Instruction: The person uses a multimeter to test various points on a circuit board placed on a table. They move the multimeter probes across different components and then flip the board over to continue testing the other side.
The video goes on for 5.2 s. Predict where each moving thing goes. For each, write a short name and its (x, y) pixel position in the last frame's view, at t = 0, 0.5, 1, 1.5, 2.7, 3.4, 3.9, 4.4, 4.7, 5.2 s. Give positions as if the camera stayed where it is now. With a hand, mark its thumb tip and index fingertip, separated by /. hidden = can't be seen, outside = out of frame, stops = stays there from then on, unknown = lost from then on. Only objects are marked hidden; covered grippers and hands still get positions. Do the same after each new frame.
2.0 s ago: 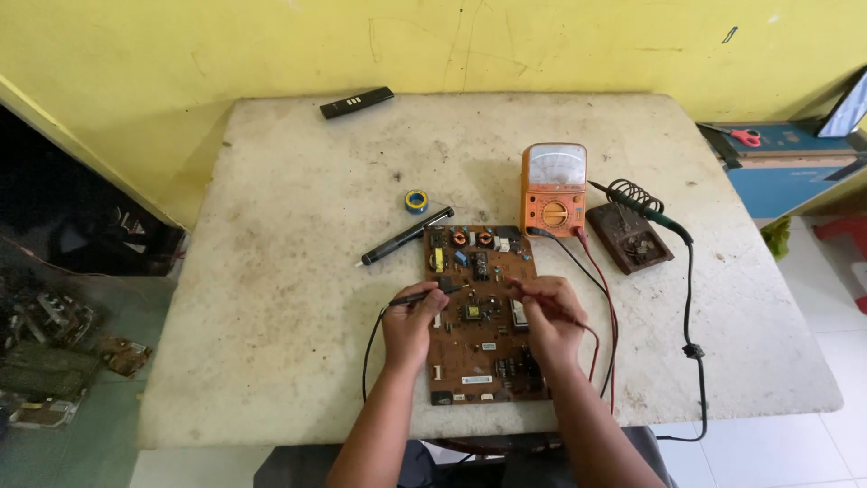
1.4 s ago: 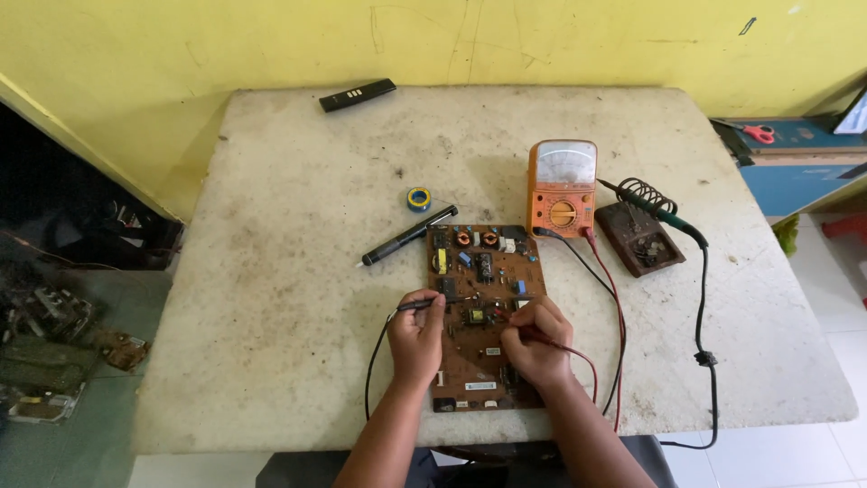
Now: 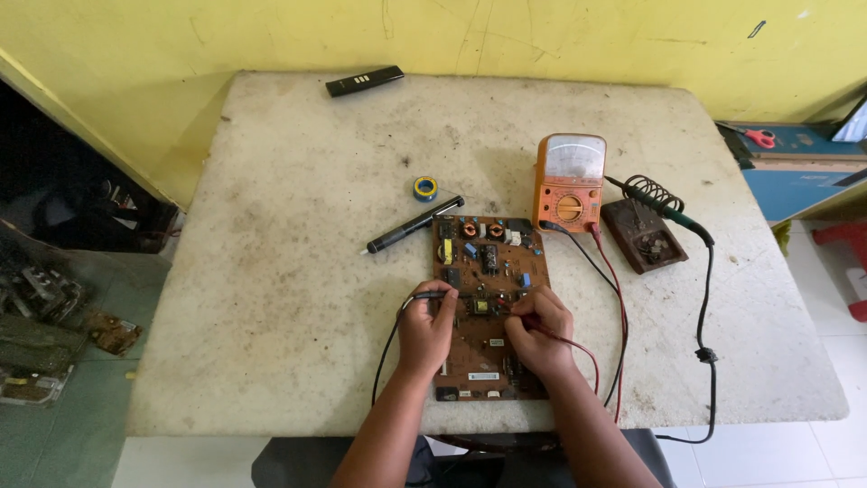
black multimeter probe: (435, 294) (435, 294) (434, 295) (434, 294) (435, 294) (435, 294) (435, 294) (436, 294) (436, 294) (438, 269)
red multimeter probe: (526, 321) (526, 320) (526, 320) (527, 318) (533, 315) (536, 299) stops
left hand: (453, 293)/(452, 293) (452, 292)/(453, 294) (452, 292)/(453, 293) (453, 293)/(452, 293) (454, 293)/(454, 293) (453, 294)/(454, 294) (454, 293)/(455, 295) (456, 293)/(455, 293) (456, 293)/(454, 292) (457, 267)/(454, 267)
right hand: (516, 313)/(515, 314) (516, 312)/(516, 313) (518, 311)/(516, 311) (518, 311)/(518, 311) (521, 310)/(524, 307) (525, 297)/(529, 291) stops

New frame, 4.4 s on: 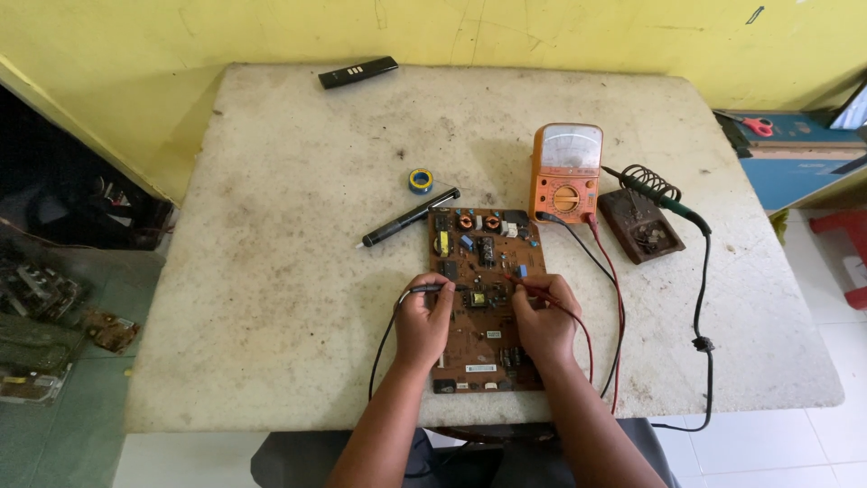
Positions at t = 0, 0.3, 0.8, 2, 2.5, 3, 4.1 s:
black multimeter probe: (431, 287) (431, 287) (433, 263) stops
left hand: (451, 286)/(450, 286) (451, 287)/(449, 285) (451, 260)/(449, 260) stops

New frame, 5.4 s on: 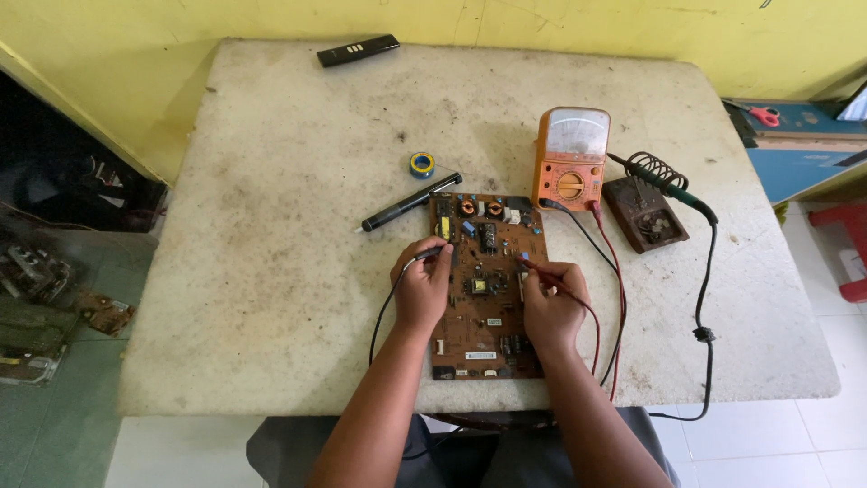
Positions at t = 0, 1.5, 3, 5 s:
red multimeter probe: (545, 277) (540, 279) (539, 278) (635, 362)
right hand: (536, 272)/(542, 269) (530, 274)/(533, 273) (529, 273)/(534, 272) (674, 351)/(651, 340)

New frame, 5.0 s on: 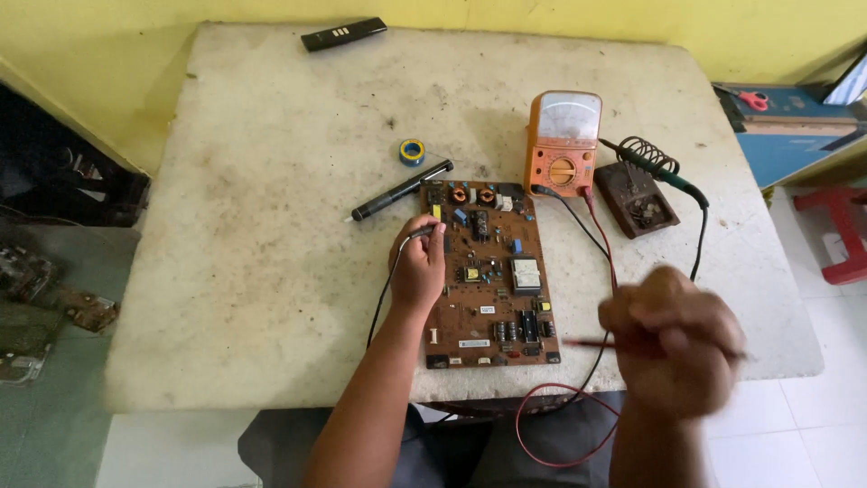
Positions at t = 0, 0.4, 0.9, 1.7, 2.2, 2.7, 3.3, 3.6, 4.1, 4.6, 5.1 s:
red multimeter probe: (630, 347) (556, 225) (543, 232) stops
right hand: (668, 334)/(646, 324) (562, 229)/(565, 226) (539, 235)/(545, 229) stops

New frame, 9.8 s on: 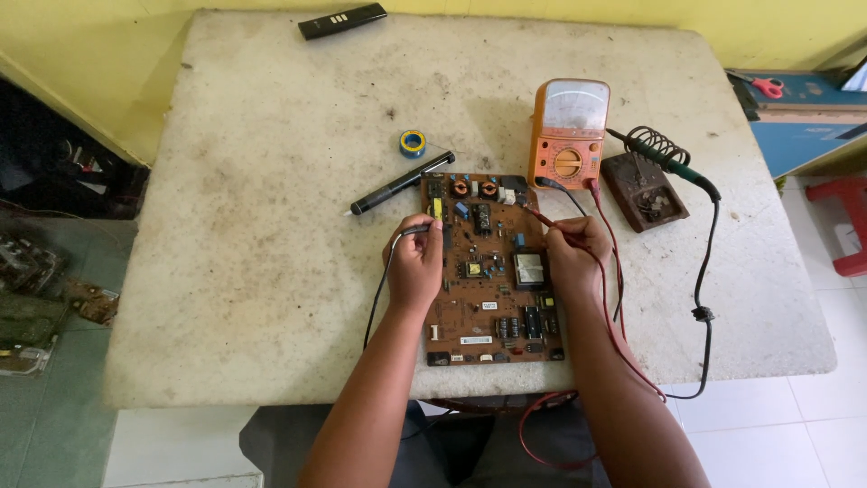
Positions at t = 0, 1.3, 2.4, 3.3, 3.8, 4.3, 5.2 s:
red multimeter probe: (549, 222) (550, 222) (551, 223) (550, 223) (550, 222) (550, 222) (568, 249)
right hand: (558, 233)/(560, 233) (558, 233)/(561, 233) (557, 232)/(560, 231) (558, 232)/(560, 231) (558, 233)/(561, 231) (558, 234)/(560, 231) (580, 251)/(584, 253)

